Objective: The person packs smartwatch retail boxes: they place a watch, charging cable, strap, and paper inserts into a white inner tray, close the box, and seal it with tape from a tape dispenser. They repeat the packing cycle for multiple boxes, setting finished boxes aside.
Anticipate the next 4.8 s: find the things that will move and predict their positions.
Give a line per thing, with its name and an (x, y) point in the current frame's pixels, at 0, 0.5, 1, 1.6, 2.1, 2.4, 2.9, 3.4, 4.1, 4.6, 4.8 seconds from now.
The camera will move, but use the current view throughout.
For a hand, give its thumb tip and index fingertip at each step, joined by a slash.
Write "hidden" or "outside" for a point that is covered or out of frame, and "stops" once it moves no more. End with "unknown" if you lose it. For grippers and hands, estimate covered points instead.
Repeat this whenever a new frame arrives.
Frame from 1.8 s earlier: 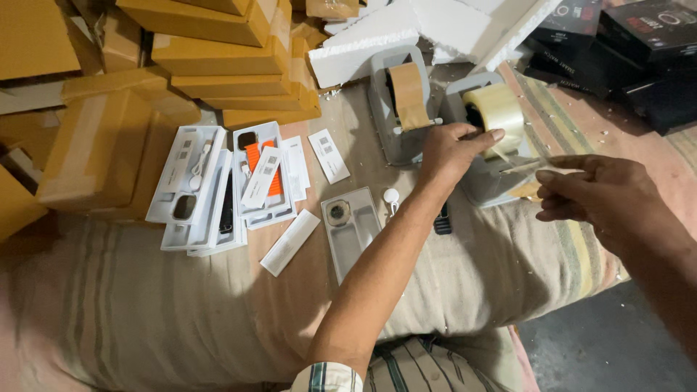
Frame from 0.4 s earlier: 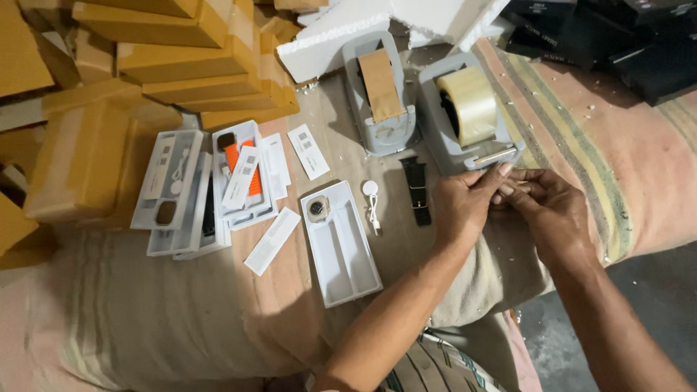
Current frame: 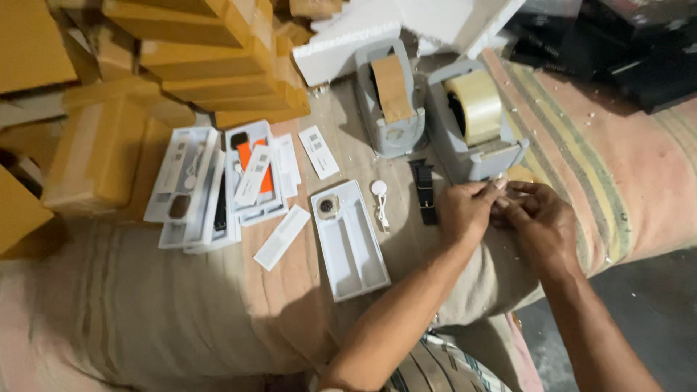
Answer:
white box tray with watch: (350, 241) (350, 241) (350, 241) (350, 241) (350, 241) (345, 235) (357, 218) (362, 225) stops
white charging cable: (381, 205) (381, 205) (381, 205) (379, 202) (374, 212) (314, 234) (322, 243) (325, 227) (327, 235) stops
piece of clear tape: (500, 194) (451, 255) (433, 274) (455, 274) (469, 278) (455, 281) (412, 251) (392, 239) (342, 193) stops
left hand: (503, 180)/(500, 186) (427, 224)/(457, 232) (402, 248)/(392, 214) (382, 223)/(371, 229) (368, 238)/(363, 233) (316, 244)/(311, 240) (325, 256)/(320, 254) (337, 244)/(335, 220) (325, 253)/(314, 230) (320, 250)/(309, 228) (316, 252)/(310, 231)
right hand: (503, 199)/(510, 185) (469, 256)/(466, 241) (445, 268)/(442, 260) (463, 269)/(471, 242) (482, 265)/(488, 239) (465, 269)/(469, 244) (418, 238)/(422, 206) (396, 234)/(394, 211) (356, 229)/(359, 190) (352, 231)/(359, 195) (348, 233)/(355, 192)

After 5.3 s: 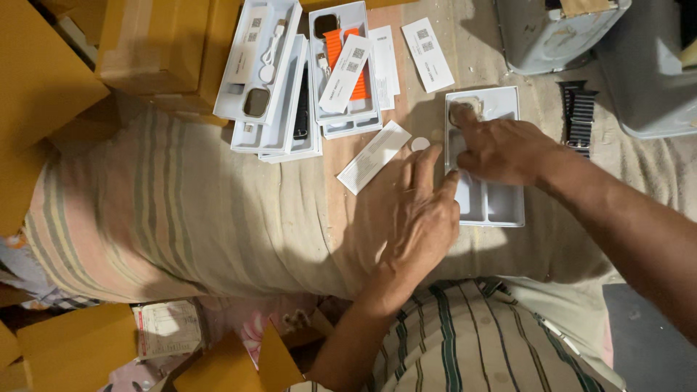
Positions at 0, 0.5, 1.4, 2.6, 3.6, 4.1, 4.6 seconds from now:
white charging cable: (420, 148) (420, 148) (420, 148) (420, 148) (420, 148) (419, 154) (490, 153)
left hand: (451, 205)/(454, 176) (459, 201)/(450, 179) (453, 199)/(443, 183) (471, 178)/(451, 172) (461, 184)/(452, 173) (458, 193)/(449, 195) (459, 173)/(450, 163)
right hand: (460, 157)/(459, 111) (452, 149)/(457, 102) (462, 151)/(455, 104) (457, 164)/(459, 152) (429, 145)/(427, 134) (415, 148)/(418, 142) (493, 115)/(491, 104)

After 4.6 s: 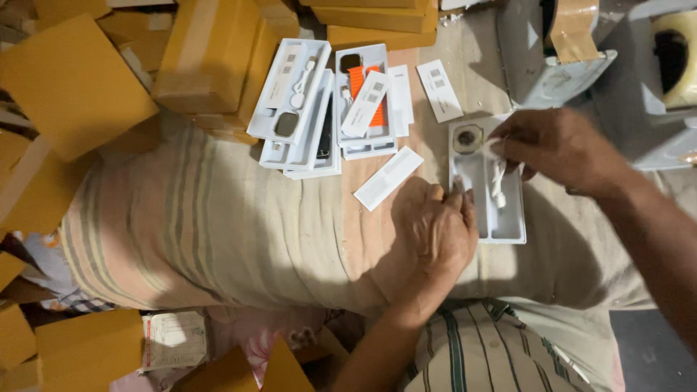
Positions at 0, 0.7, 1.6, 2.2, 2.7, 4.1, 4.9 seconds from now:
white charging cable: (498, 179) (472, 192) (463, 182) (461, 184) (462, 187) (456, 188) (455, 183)
left hand: (469, 196)/(461, 186) (469, 199)/(461, 186) (464, 195)/(457, 200) (469, 198)/(460, 192) (466, 215)/(462, 189) (485, 232)/(457, 192) (477, 222)/(458, 188)
right hand: (500, 145)/(498, 135) (483, 176)/(489, 165) (475, 212)/(470, 192) (477, 209)/(469, 192) (474, 210)/(468, 193) (508, 213)/(493, 198) (515, 218)/(499, 203)

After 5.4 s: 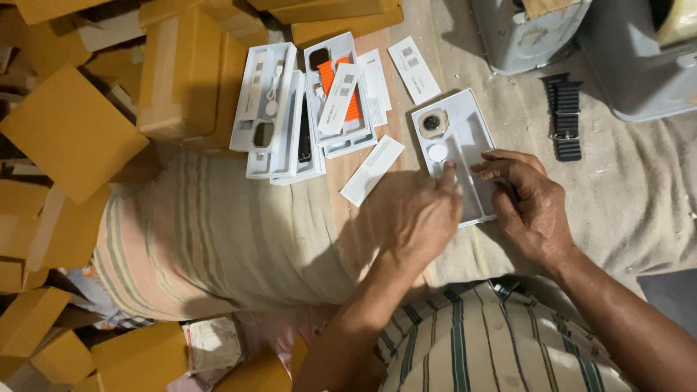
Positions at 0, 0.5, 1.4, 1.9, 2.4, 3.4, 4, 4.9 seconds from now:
white charging cable: (441, 163) (441, 167) (437, 159) (434, 160) (438, 170) (441, 167) (440, 160) (438, 145)
left hand: (452, 194)/(447, 169) (440, 217)/(440, 174) (425, 225)/(416, 176) (424, 226)/(421, 178) (426, 210)/(430, 179) (452, 219)/(445, 177) (489, 217)/(447, 148) (507, 239)/(449, 182)
right hand: (503, 194)/(483, 179) (454, 210)/(455, 173) (427, 225)/(439, 169) (427, 229)/(441, 165) (441, 230)/(451, 177) (457, 238)/(464, 187) (462, 240)/(470, 186) (483, 237)/(482, 180)

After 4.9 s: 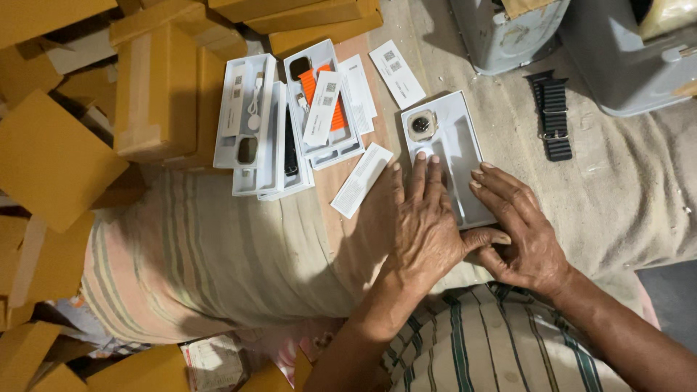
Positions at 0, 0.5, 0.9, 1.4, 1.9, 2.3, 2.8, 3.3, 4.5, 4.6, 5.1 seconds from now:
white box tray with watch: (448, 161) (447, 162) (461, 164) (479, 182) (464, 222) (471, 212) (464, 209) (485, 173) (451, 160) stops
left hand: (503, 242)/(441, 185) (452, 216)/(415, 172) (424, 196)/(411, 175) (431, 183)/(437, 166) (423, 166)/(481, 144) (387, 178)/(451, 145) (399, 165)/(456, 142) (436, 186)/(446, 175) (480, 202)/(443, 162) (480, 200)/(453, 164) (598, 85)/(578, 99)
right hand: (478, 241)/(474, 184) (487, 220)/(493, 170) (461, 189)/(489, 158) (476, 215)/(486, 174) (496, 236)/(469, 208) (506, 232)/(482, 200) (498, 222)/(497, 196) (490, 194)/(496, 180) (597, 210)/(578, 218) (637, 209)/(603, 228) outside

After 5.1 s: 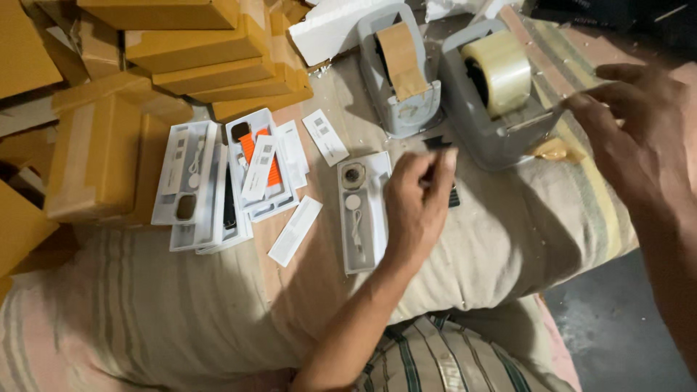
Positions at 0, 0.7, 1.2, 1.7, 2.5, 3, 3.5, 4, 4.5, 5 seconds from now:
piece of clear tape: hidden hidden (526, 125) (534, 155) (523, 161) (481, 226) (372, 260) (375, 230) (363, 224) (361, 226)
left hand: (450, 158)/(445, 165) (502, 60)/(490, 91) (506, 93)/(491, 98) (497, 96)/(485, 102) (520, 150)/(510, 151) (470, 225)/(472, 212) (335, 265)/(333, 254) (351, 219)/(347, 221) (354, 219)/(352, 227) (356, 217)/(349, 227)
right hand: (578, 101)/(588, 97) (539, 95)/(552, 87) (548, 127)/(552, 127) (551, 149)/(563, 132) (527, 154)/(527, 156) (498, 231)/(509, 195) (417, 267)/(418, 248) (409, 256)/(399, 240) (391, 251)/(371, 229) (368, 258)/(360, 227)

